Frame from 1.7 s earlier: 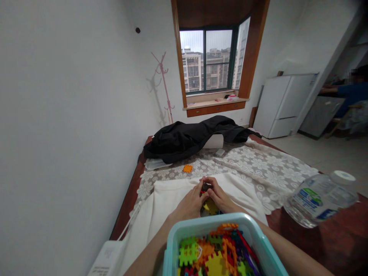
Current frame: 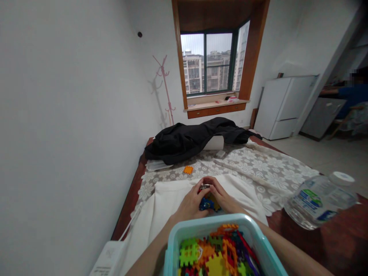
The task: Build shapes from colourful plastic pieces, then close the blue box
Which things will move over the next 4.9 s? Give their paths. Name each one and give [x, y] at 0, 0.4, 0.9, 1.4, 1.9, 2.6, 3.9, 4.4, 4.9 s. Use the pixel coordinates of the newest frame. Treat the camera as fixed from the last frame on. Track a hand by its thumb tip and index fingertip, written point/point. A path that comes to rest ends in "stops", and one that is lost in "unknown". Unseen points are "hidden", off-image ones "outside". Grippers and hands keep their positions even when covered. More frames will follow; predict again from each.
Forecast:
bunch of red and yellow plastic pieces: hidden hidden hidden hidden [230, 258] [202, 195] [208, 194] stops
left hand: [209, 213]/[212, 189] [210, 214]/[214, 193] [207, 211]/[213, 193] [207, 211]/[213, 193] [209, 209]/[212, 192] [210, 210]/[204, 180] [210, 208]/[209, 187] [211, 207]/[210, 187] [211, 207]/[212, 189]
right hand: [210, 185]/[204, 180] [247, 199]/[227, 194] unknown

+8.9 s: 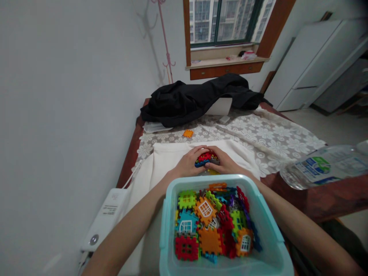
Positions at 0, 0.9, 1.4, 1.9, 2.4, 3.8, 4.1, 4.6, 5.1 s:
right hand: [206, 165]/[203, 149] [206, 165]/[204, 149] [206, 165]/[204, 148] [207, 165]/[204, 149] [207, 165]/[204, 149] [207, 166]/[204, 149] [208, 165]/[207, 145] [226, 153]/[214, 144] [221, 248]/[205, 197]

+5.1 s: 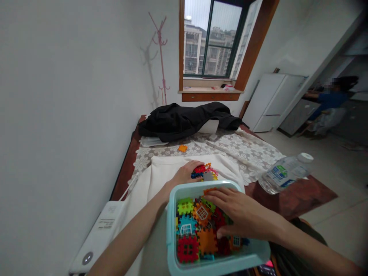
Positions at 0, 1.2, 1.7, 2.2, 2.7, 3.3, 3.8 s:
bunch of orange and green plastic pieces: hidden hidden [215, 196] [198, 169] [202, 170] stops
left hand: [202, 180]/[203, 165] [200, 182]/[207, 169] [198, 179]/[204, 166] [204, 182]/[198, 156] [204, 178]/[202, 158] [203, 180]/[202, 162] [203, 182]/[203, 162]
right hand: [218, 241]/[203, 200] [200, 231]/[194, 228] [214, 210]/[211, 194] [201, 174]/[198, 160] [217, 163]/[208, 160] [236, 243]/[200, 207] [229, 239]/[205, 212]

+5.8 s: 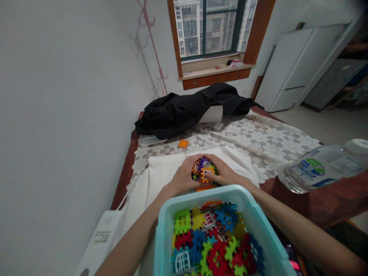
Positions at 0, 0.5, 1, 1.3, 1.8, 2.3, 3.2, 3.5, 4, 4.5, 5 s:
light blue plastic box: [217, 238] [217, 238] [217, 238] [217, 238] [217, 238] [217, 238] [217, 238] [217, 238] [216, 247] [230, 264] [227, 246]
bunch of orange and green plastic pieces: [204, 185] [203, 184] [203, 185] [203, 185] [203, 186] [204, 185] hidden hidden hidden [206, 195] [206, 195]
bunch of orange and purple plastic pieces: [204, 170] [204, 170] [202, 171] [202, 171] [201, 171] [201, 175] [204, 177] [205, 184] stops
left hand: [205, 182]/[204, 156] [205, 181]/[204, 157] [209, 188]/[204, 157] [209, 187]/[204, 157] [209, 186]/[206, 157] [209, 182]/[209, 163] [208, 180]/[209, 164] [206, 177]/[207, 166] [156, 182]/[163, 179] outside/[160, 251] [174, 233]/[180, 219]
right hand: [205, 175]/[202, 156] [205, 174]/[202, 157] [205, 174]/[202, 156] [205, 173]/[202, 156] [206, 172]/[203, 154] [206, 171]/[201, 158] [255, 206]/[243, 195] [250, 211]/[231, 199] [243, 218]/[237, 205] [276, 254]/[263, 239] [247, 212]/[244, 210]

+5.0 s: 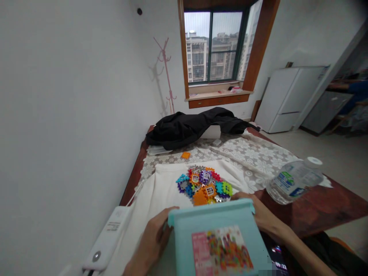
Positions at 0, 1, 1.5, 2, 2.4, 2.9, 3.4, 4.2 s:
light blue plastic box: [219, 242] [203, 177] [207, 181] [206, 180] [202, 173] [199, 172] stops
orange square plastic piece: [186, 155] [186, 155] [186, 155] [192, 152] [227, 156] hidden hidden hidden
left hand: [176, 222]/[181, 214] [178, 182]/[179, 170] [177, 182]/[178, 169] [177, 181]/[177, 170] [177, 180]/[180, 172] [177, 181]/[179, 175] [179, 181]/[180, 171] [177, 179]/[179, 171]
right hand: [236, 213]/[234, 212] [223, 171]/[218, 164] [195, 156]/[192, 152] [189, 151]/[191, 147] [227, 159]/[226, 153] [222, 175]/[218, 163] [225, 169]/[220, 163] [223, 169]/[218, 163]

